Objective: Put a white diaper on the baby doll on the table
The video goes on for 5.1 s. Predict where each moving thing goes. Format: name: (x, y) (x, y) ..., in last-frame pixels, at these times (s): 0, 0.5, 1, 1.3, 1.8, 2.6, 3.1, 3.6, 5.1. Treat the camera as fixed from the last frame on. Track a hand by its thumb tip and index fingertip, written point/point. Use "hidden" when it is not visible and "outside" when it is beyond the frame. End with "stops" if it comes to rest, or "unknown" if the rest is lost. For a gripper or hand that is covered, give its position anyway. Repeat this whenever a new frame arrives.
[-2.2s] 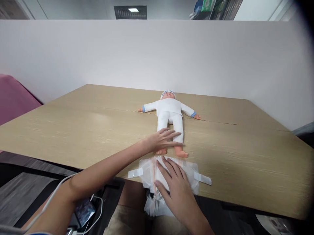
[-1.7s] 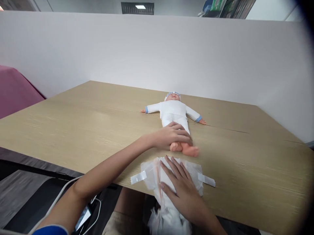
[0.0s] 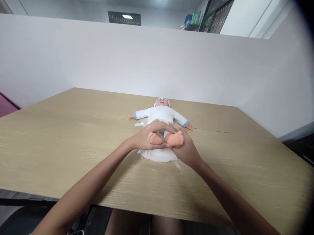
baby doll in white outfit: (161, 117) (161, 120) (162, 121) (161, 121) (161, 128) stops
white diaper: (160, 153) (160, 153) (160, 153) (160, 153) (161, 148) (161, 123) (161, 134) (163, 138) (160, 135)
left hand: (169, 148)/(173, 134) (143, 156)/(152, 144) (140, 153)/(153, 145) (140, 151)/(152, 148) (150, 157)/(152, 147) (157, 108)/(154, 113) (154, 117)/(152, 123) (177, 128)/(173, 124) (142, 133)/(138, 131)
right hand: (169, 142)/(170, 125) (182, 154)/(173, 150) (182, 153)/(173, 151) (182, 151)/(174, 151) (169, 164)/(168, 145) (171, 112)/(168, 115) (175, 123)/(174, 126) (180, 136)/(186, 139) (169, 133)/(166, 125)

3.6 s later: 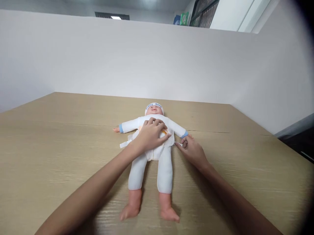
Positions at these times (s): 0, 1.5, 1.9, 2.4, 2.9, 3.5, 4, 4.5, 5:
white diaper: (156, 145) (152, 143) (148, 145) (151, 147) (149, 145) (155, 144) (158, 144) (154, 147) (154, 147)
left hand: (170, 134)/(166, 129) (130, 142)/(126, 139) (127, 137)/(126, 142) (142, 123)/(141, 134) (140, 128)/(135, 127) (153, 134)/(152, 125) (166, 139)/(163, 128) (164, 139)/(162, 128) (161, 140)/(159, 123)
right hand: (176, 142)/(182, 144) (161, 142)/(157, 131) (140, 134)/(147, 134) (141, 131)/(148, 135) (153, 129)/(153, 129) (162, 133)/(169, 136) (174, 128)/(176, 134) (160, 130)/(163, 132) (164, 148)/(159, 133)

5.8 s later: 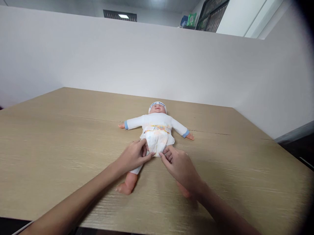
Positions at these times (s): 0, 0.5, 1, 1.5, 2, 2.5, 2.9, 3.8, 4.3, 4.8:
left hand: (155, 154)/(145, 152) (152, 153)/(144, 155) (150, 153)/(148, 153) (151, 153)/(145, 154) (150, 153)/(146, 154) (151, 153)/(147, 152) (151, 153)/(146, 147) (152, 152)/(145, 143) (153, 151)/(151, 150) (150, 149)/(151, 146)
right hand: (161, 154)/(165, 158) (159, 157)/(161, 157) (157, 160)/(157, 153) (157, 161)/(157, 153) (158, 160)/(157, 154) (158, 158)/(160, 156) (160, 155)/(164, 155) (162, 153)/(166, 150) (160, 155)/(161, 153) (161, 154)/(163, 150)

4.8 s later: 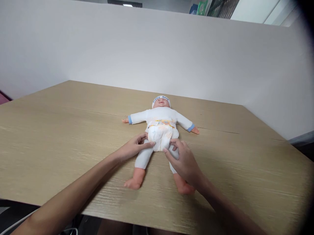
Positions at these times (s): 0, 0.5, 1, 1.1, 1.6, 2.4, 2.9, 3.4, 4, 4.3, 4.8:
baby doll in white outfit: (161, 124) (161, 124) (161, 124) (161, 124) (161, 124) (161, 124) (161, 124) (161, 124) (161, 125) (160, 127) outside
left hand: (155, 143)/(156, 141) (156, 143)/(156, 139) (154, 142)/(154, 141) (154, 142)/(154, 141) (154, 140)/(151, 140) (150, 126)/(152, 122) (153, 123)/(156, 122) (157, 124)/(158, 122) (142, 121)/(136, 114) (146, 124)/(139, 122) outside
right hand: (166, 149)/(168, 145) (170, 143)/(174, 146) (166, 146)/(169, 149) (166, 145)/(170, 150) (168, 144)/(170, 145) (176, 129)/(175, 126) (177, 133)/(168, 125) (174, 137)/(167, 125) (182, 125)/(185, 120) (177, 126)/(179, 128) (221, 226)/(207, 198)

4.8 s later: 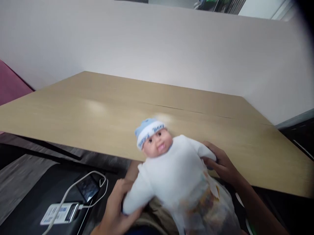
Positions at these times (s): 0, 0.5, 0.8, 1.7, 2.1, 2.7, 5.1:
baby doll in white outfit: (183, 183) (159, 232) (158, 230) (154, 226) (155, 230) (151, 227) (150, 224)
white diaper: (206, 210) (206, 210) (206, 210) outside outside outside (171, 196)
left hand: (140, 202)/(136, 190) outside outside outside outside outside outside
right hand: (201, 156)/(195, 148) (174, 205)/(171, 190) (182, 223)/(175, 210) (179, 221)/(178, 223) (185, 208)/(184, 205) outside (178, 190)/(179, 180)

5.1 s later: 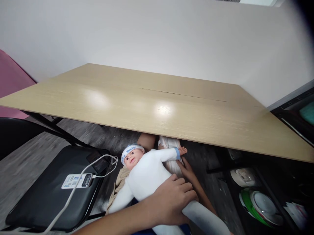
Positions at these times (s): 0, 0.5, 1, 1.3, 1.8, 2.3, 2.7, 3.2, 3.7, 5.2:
baby doll in white outfit: (153, 180) (152, 180) (150, 183) (150, 185) (171, 195) (195, 173) (182, 155) (174, 145) (174, 133) (173, 100)
white diaper: (170, 153) (169, 146) stops
left hand: (191, 223)/(192, 201) (188, 227)/(192, 202) (185, 225)/(193, 208) (187, 227)/(191, 211) outside (155, 147)/(152, 126) (156, 135)/(155, 121) (152, 130)/(150, 119) (151, 123)/(141, 118) (154, 95)/(148, 91)
right hand: (177, 158)/(177, 154) (181, 158)/(182, 148) (163, 162)/(159, 155) (160, 163)/(157, 158) (185, 175)/(178, 159) (219, 143)/(213, 140) (209, 140)/(211, 132) (202, 137)/(205, 133) (196, 131)/(203, 129) (189, 101)/(194, 98)

